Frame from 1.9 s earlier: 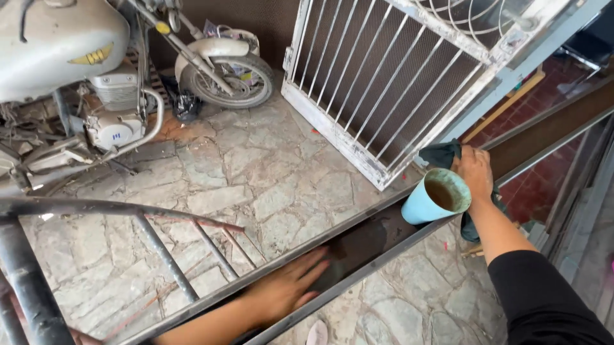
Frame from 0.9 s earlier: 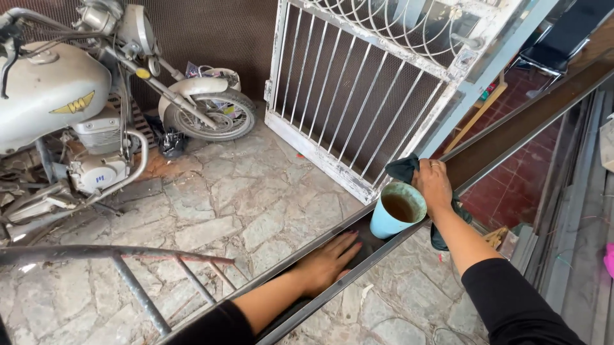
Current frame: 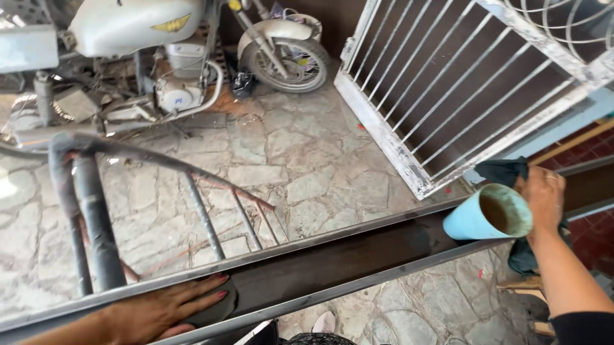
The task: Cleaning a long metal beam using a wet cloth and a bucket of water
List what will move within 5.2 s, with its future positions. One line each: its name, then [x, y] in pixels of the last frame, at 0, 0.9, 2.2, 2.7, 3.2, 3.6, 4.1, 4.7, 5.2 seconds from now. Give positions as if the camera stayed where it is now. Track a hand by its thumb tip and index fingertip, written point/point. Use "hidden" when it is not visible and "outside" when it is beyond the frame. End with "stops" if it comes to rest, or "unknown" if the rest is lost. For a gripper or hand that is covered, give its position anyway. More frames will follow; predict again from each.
dark sandpaper sheet: [217, 301] [333, 270] [390, 252] [364, 260] [361, 259] [371, 260] [370, 260] [407, 248] [395, 251]
left hand: [196, 329]/[225, 295] [321, 289]/[341, 262] [363, 269]/[392, 248] [342, 275]/[370, 256] [353, 280]/[377, 259] [362, 292]/[379, 257] [346, 270]/[377, 252] [392, 269]/[406, 236] [376, 273]/[398, 242]

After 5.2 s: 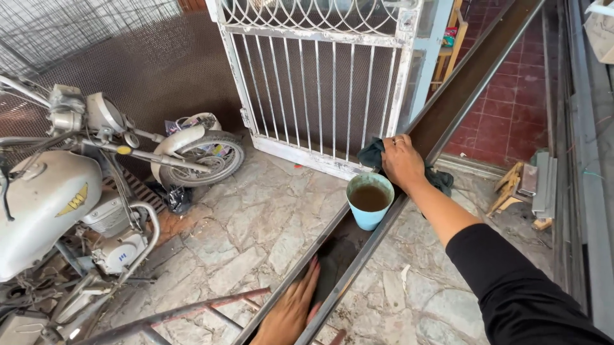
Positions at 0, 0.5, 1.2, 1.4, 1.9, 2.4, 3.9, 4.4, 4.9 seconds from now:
dark sandpaper sheet: [326, 274] [320, 289] [309, 296] [285, 332] [291, 334] [309, 301] [322, 289] [315, 303] [291, 337]
left hand: [326, 303]/[320, 266] [317, 311]/[317, 275] [308, 329]/[300, 290] outside/[279, 322] outside/[290, 326] [312, 340]/[316, 297] [317, 319]/[323, 284] [304, 338]/[317, 302] outside/[288, 331]

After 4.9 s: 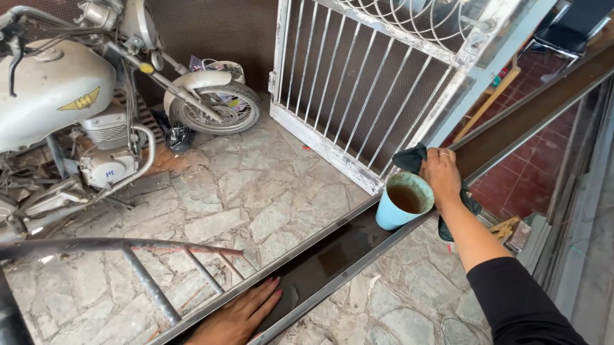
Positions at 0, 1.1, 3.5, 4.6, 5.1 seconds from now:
dark sandpaper sheet: [281, 298] [260, 312] [298, 287] [293, 285] [292, 283]
dark green cloth: [422, 167] [463, 190] hidden [405, 165] [427, 206]
left hand: [260, 321]/[281, 292] [245, 338]/[264, 302] [290, 319]/[301, 285] [291, 314]/[295, 312] [281, 304]/[273, 309]
right hand: [423, 160]/[429, 155] [517, 170]/[512, 161] unknown

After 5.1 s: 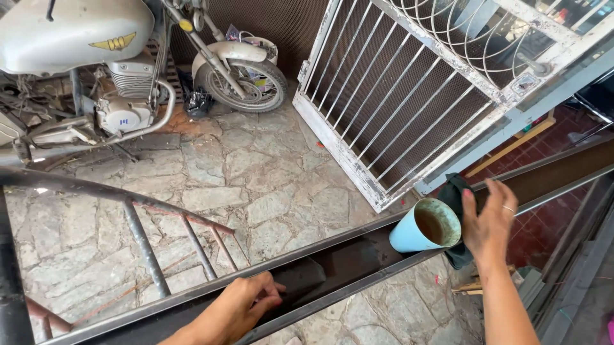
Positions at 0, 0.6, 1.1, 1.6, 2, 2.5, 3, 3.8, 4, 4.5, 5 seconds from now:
dark sandpaper sheet: [296, 282] [291, 276] [452, 211] [470, 208] [474, 213] [432, 216] [439, 215] [491, 207] [506, 203] [467, 209] [441, 226]
left hand: [280, 300]/[271, 303] [275, 250]/[273, 258] [292, 267]/[294, 221] [253, 277]/[239, 239] [201, 287]/[173, 270] [205, 278]/[170, 269] [209, 274]/[176, 265] [339, 258]/[331, 222] [426, 241]/[425, 208] [470, 201]/[480, 182] [419, 224]/[427, 195]
right hand: [467, 193]/[486, 181] [348, 244]/[334, 217] [515, 215]/[515, 197] [510, 216]/[519, 187] [489, 220]/[485, 191] [420, 226]/[421, 187] [454, 216]/[446, 204] [531, 208]/[523, 183] [552, 216]/[551, 193] [463, 227]/[458, 212] [430, 257]/[430, 212]

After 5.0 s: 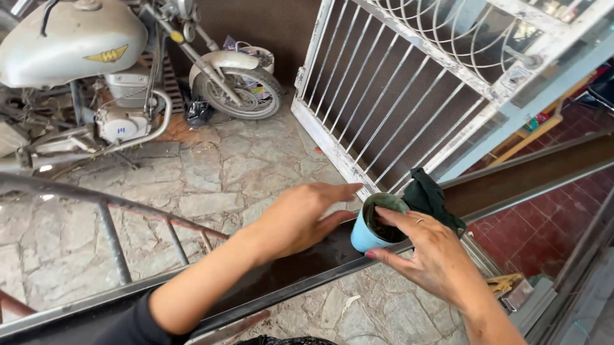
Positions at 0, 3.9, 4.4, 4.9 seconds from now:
dark sandpaper sheet: [387, 222] [261, 228] [247, 230] [241, 244]
right hand: [372, 255]/[378, 208] [186, 289]/[248, 232] [173, 312]/[229, 241] [172, 303]/[227, 246]

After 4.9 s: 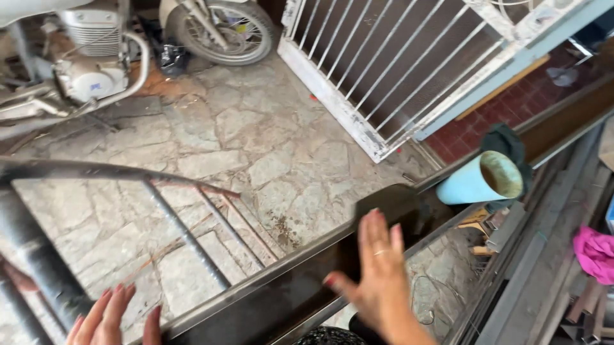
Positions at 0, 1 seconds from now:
dark sandpaper sheet: [387, 215] [291, 255]
left hand: [153, 304]/[126, 288] [151, 324]/[135, 295]
right hand: [329, 277]/[365, 217] [237, 340]/[262, 264]

